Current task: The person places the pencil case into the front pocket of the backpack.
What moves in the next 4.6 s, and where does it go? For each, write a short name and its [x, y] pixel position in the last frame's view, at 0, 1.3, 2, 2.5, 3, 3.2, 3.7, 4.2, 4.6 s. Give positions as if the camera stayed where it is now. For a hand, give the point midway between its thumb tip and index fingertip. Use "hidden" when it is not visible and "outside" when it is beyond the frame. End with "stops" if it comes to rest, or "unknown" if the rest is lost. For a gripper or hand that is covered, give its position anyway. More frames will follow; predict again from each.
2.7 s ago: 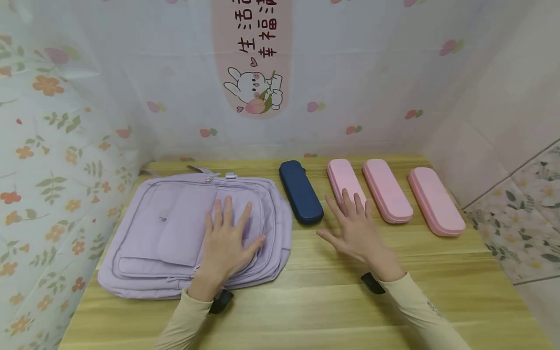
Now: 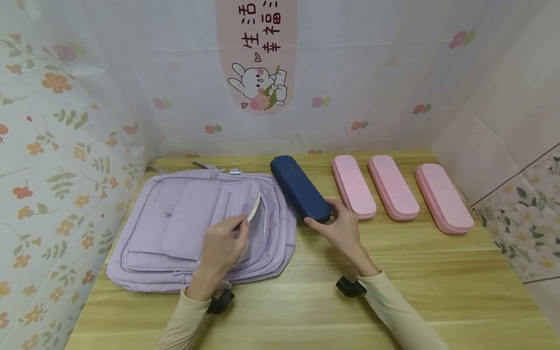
navy blue pencil case: [300, 190] [254, 229] [239, 235] [232, 236] stops
left hand: [247, 219] [205, 201] [204, 202] [205, 202] [207, 203] [207, 204] [202, 208] [200, 211] [200, 213]
right hand: [318, 210] [286, 236] [262, 236] [249, 237] [245, 235] [252, 234] [278, 222] [318, 201] [347, 195]

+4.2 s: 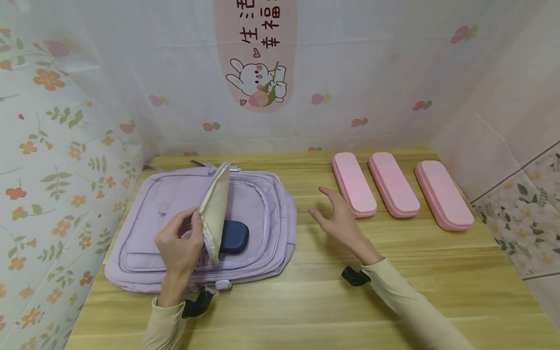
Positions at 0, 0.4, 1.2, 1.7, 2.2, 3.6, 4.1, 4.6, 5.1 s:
pink pencil case: [354, 184] [354, 184] [352, 182] [353, 183] [336, 181] [275, 204] [262, 205] [254, 202] [250, 201]
right hand: [318, 199] [348, 193] [364, 202] [365, 204] [353, 201] [305, 214] [297, 207] [286, 202] [275, 201]

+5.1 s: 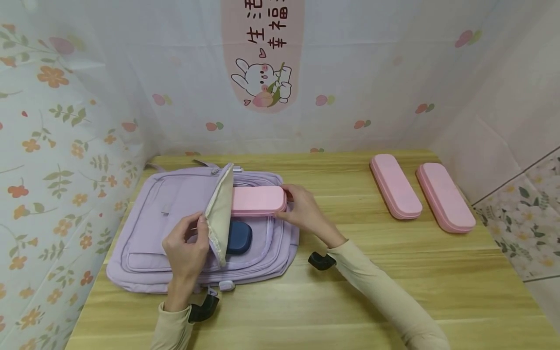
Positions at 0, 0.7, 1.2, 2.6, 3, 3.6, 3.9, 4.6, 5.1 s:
left hand: [205, 216] [206, 216] [206, 217] [212, 219] [215, 220] [220, 220] stops
right hand: [279, 201] [269, 201] [262, 203] [305, 194] [327, 191] [365, 191] [385, 192] [409, 203] [408, 206]

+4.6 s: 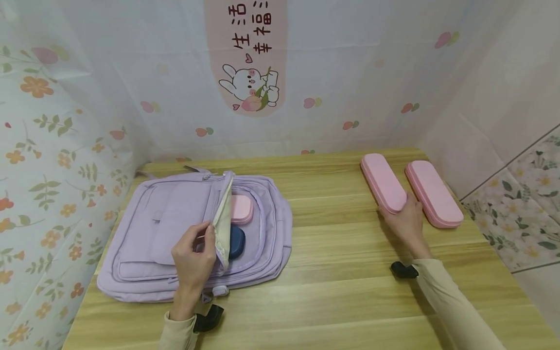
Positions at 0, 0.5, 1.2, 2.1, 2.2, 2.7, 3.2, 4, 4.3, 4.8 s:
pink pencil case: [384, 183] [385, 182] [368, 180] [327, 183] [322, 184] [298, 196] [279, 215] [276, 228] [272, 227] [264, 225]
left hand: [214, 225] [215, 226] [217, 227] [219, 227] [219, 227] [219, 227] [219, 226] [213, 221] [210, 215] [212, 210]
right hand: [398, 201] [398, 204] [384, 199] [348, 203] [344, 204] [321, 215] [309, 230] [310, 235] [310, 231] [299, 227]

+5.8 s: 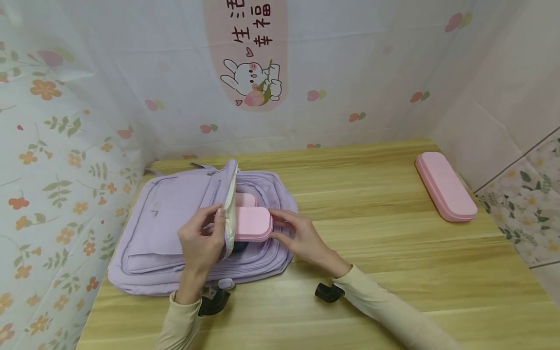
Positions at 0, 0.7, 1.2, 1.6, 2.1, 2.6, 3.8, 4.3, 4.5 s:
right hand: [272, 226] [253, 226] [266, 223] [294, 215] [339, 199] [384, 186] [460, 194] [462, 200] [462, 202]

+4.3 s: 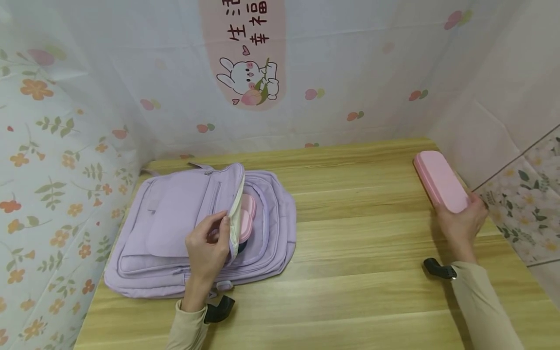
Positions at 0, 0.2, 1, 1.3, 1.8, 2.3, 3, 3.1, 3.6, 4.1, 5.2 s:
pink pencil case: [442, 183] [441, 182] [441, 185] [434, 185] [412, 183] [387, 181] [351, 184] [344, 186] [314, 193] [291, 197] [274, 192]
right hand: [460, 200] [460, 201] [461, 205] [454, 206] [434, 202] [411, 201] [378, 201] [372, 202] [345, 204] [324, 207] [311, 193]

